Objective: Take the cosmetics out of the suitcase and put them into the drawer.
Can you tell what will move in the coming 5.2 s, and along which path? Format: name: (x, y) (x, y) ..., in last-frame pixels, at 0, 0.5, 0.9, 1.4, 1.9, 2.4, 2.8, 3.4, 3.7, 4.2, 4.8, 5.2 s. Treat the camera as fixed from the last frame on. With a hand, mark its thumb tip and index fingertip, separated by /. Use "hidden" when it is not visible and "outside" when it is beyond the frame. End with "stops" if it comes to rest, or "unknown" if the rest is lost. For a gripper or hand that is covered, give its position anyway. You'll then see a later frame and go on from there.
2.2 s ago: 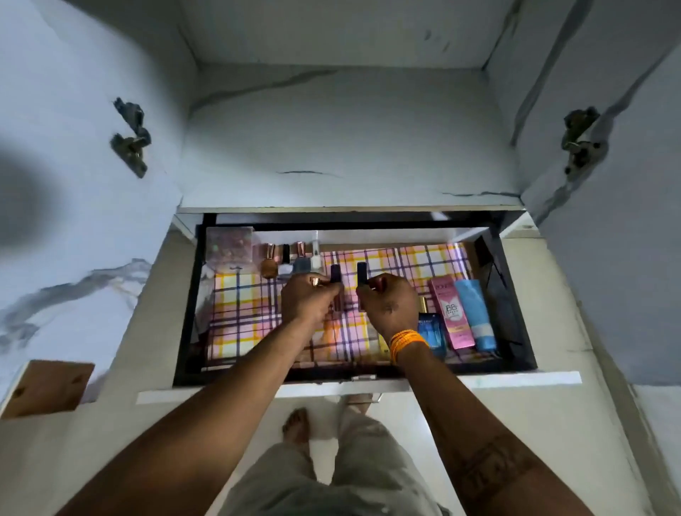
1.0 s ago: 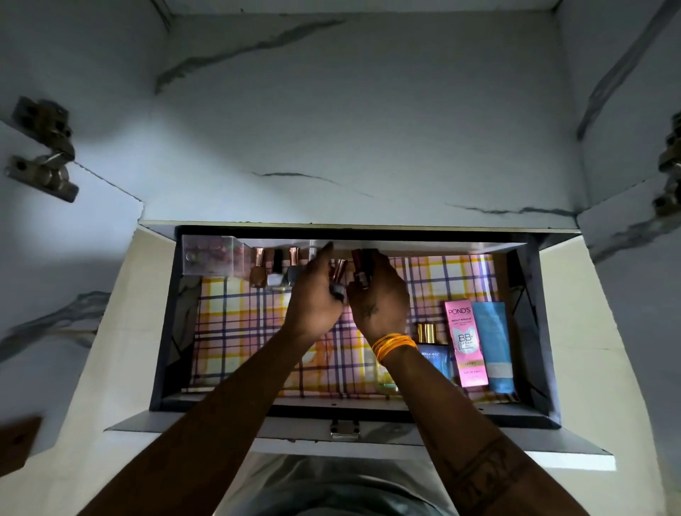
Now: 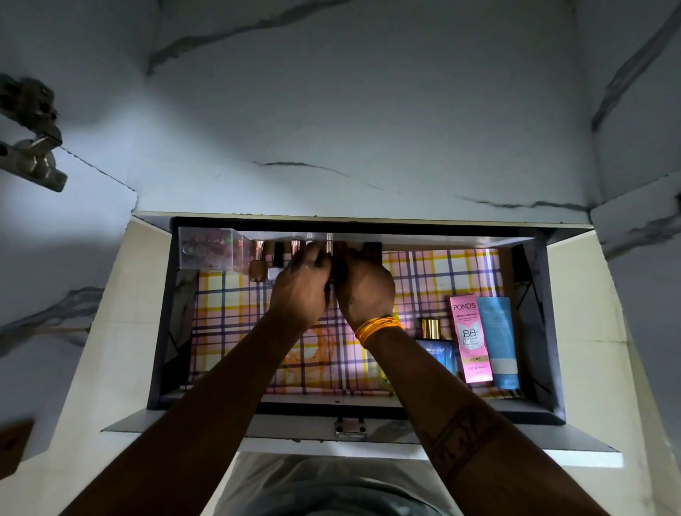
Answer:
dark red liquid lipstick with black cap: (373, 253) (370, 255) (364, 260) (347, 327) outside hidden hidden hidden hidden hidden hidden hidden
left hand: (317, 285)/(323, 259) (327, 290)/(323, 264) (328, 309)/(323, 287) (315, 294)/(310, 280) outside unknown
right hand: (336, 264)/(337, 250) (364, 265)/(369, 253) (359, 264)/(369, 269) (349, 271)/(351, 266) outside unknown

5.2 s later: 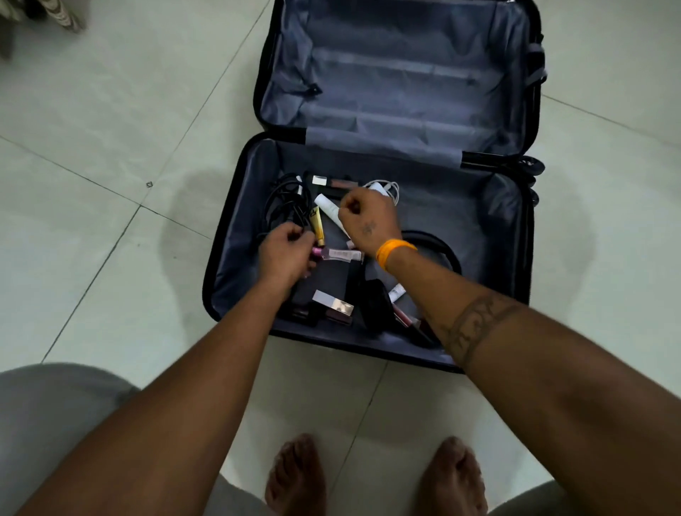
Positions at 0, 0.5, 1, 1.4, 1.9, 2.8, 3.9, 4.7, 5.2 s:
brown liquid lipstick with gold cap: (334, 183) (328, 193) (404, 187) (457, 261) (396, 317) (387, 288) (392, 258) hidden hidden
red liquid lipstick with gold cap: hidden (420, 325) hidden hidden hidden hidden (373, 262) hidden hidden
maroon liquid lipstick with black cap: (298, 236) (294, 229) (383, 252) (381, 249) (379, 245) hidden (317, 266) hidden hidden
rose liquid lipstick with black cap: (408, 322) (408, 322) (408, 322) (399, 300) (387, 269) hidden (335, 272) hidden hidden
mauve liquid lipstick with black cap: (331, 315) (331, 315) (331, 315) hidden hidden hidden (344, 266) hidden hidden
left hand: (307, 235)/(307, 241) (309, 238)/(305, 240) (397, 266)/(391, 268) (419, 315)/(423, 312) (392, 264)/(392, 260) (352, 309)/(319, 303) (344, 274)/(335, 278) unknown
right hand: (340, 207)/(340, 212) (334, 198)/(338, 182) (397, 196)/(393, 192) (435, 260)/(441, 255) (403, 323)/(398, 303) (374, 290)/(389, 299) (369, 259)/(368, 273) unknown

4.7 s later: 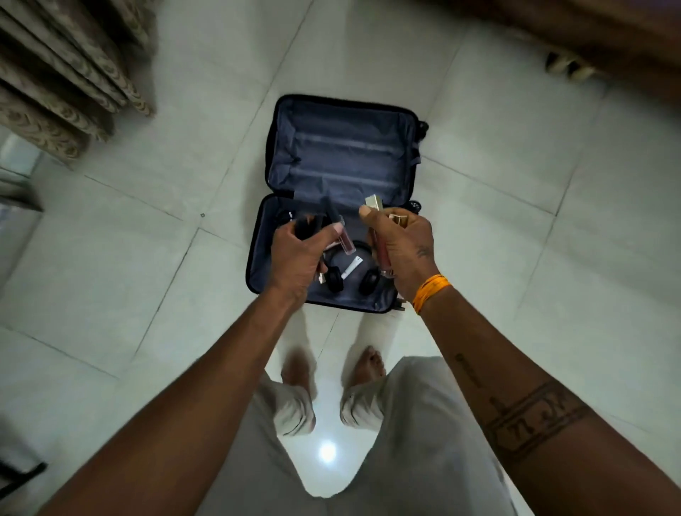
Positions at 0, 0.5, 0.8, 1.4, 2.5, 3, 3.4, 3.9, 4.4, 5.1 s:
brown liquid lipstick with gold cap: (398, 221) hidden hidden hidden hidden hidden outside outside outside outside
red liquid lipstick with gold cap: (380, 234) outside outside hidden hidden outside outside outside outside outside
maroon liquid lipstick with black cap: (303, 230) (490, 183) hidden hidden hidden outside outside hidden hidden hidden
rose liquid lipstick with black cap: (318, 234) (588, 246) hidden hidden hidden hidden outside outside outside hidden
mauve liquid lipstick with black cap: (339, 227) hidden hidden hidden hidden hidden outside outside outside hidden
left hand: (338, 223)/(333, 227) (642, 211)/(591, 234) unknown
right hand: (362, 209)/(372, 228) outside unknown

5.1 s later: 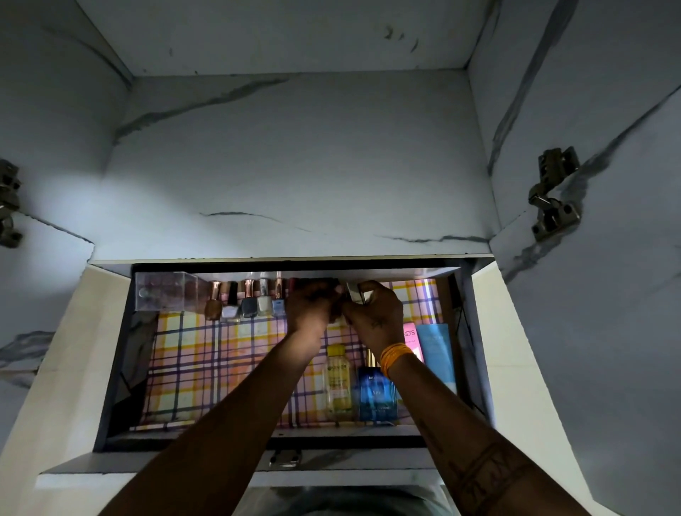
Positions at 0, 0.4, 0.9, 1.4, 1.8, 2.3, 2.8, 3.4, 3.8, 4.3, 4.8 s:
brown liquid lipstick with gold cap: (367, 297) (361, 291) (366, 287) (366, 285) (357, 288) (350, 319) (336, 372) hidden hidden hidden hidden
left hand: (339, 292)/(338, 293) (327, 311)/(330, 303) (345, 318)/(347, 293) (362, 325)/(363, 301) (349, 328)/(350, 304) (329, 309)/(325, 293) (65, 434)/(88, 411) unknown
right hand: (339, 300)/(350, 298) (341, 296)/(355, 288) (351, 288)/(368, 289) (367, 292)/(375, 297) (359, 294)/(362, 295) (359, 284)/(359, 281) (139, 388)/(137, 398) unknown

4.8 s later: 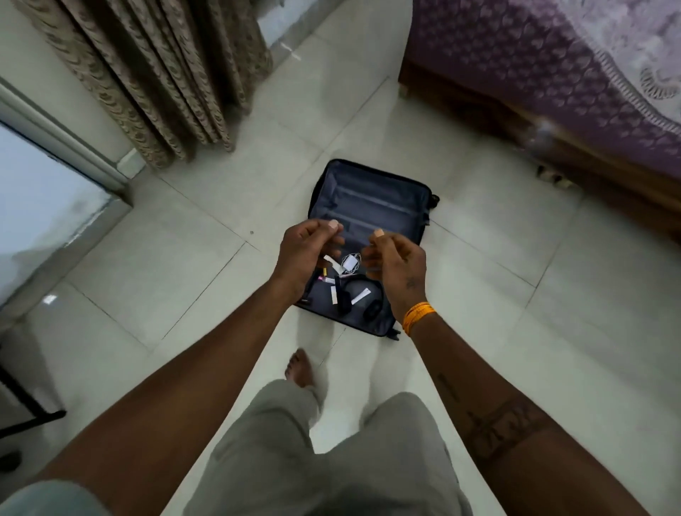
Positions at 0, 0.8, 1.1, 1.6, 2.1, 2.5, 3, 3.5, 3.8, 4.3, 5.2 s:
white and rose gold lipstick: (334, 295) (334, 295) (334, 295) (330, 289) (300, 279) (299, 285) (310, 296) (312, 270) (315, 250) (344, 208) (604, 267)
maroon rectangular lipstick: hidden hidden (304, 298) (304, 298) (304, 298) (304, 298) (313, 287) (323, 274) (330, 252) (376, 208) outside
long black rectangular lipstick: hidden (335, 284) (337, 281) (336, 276) (332, 252) (331, 252) (332, 255) (354, 261) (364, 252) (425, 218) outside
short black lipstick: hidden hidden (329, 257) (329, 257) hidden hidden hidden (346, 259) (354, 250) (402, 208) outside
left hand: (332, 224)/(338, 232) (321, 290)/(325, 288) (330, 294)/(327, 294) (332, 291)/(330, 293) (306, 275)/(305, 276) (300, 290)/(301, 287) (304, 299)/(304, 293) (323, 276)/(323, 273) (330, 255)/(330, 252) (371, 213)/(371, 212) (658, 330)/(653, 323)
right hand: (377, 233)/(368, 247) (338, 279)/(337, 279) (334, 282)/(338, 279) (333, 274)/(338, 274) (328, 257)/(331, 257) (333, 256)/(337, 255) (333, 258)/(336, 258) (342, 262)/(345, 264) (353, 251)/(355, 253) (399, 209)/(402, 214) outside

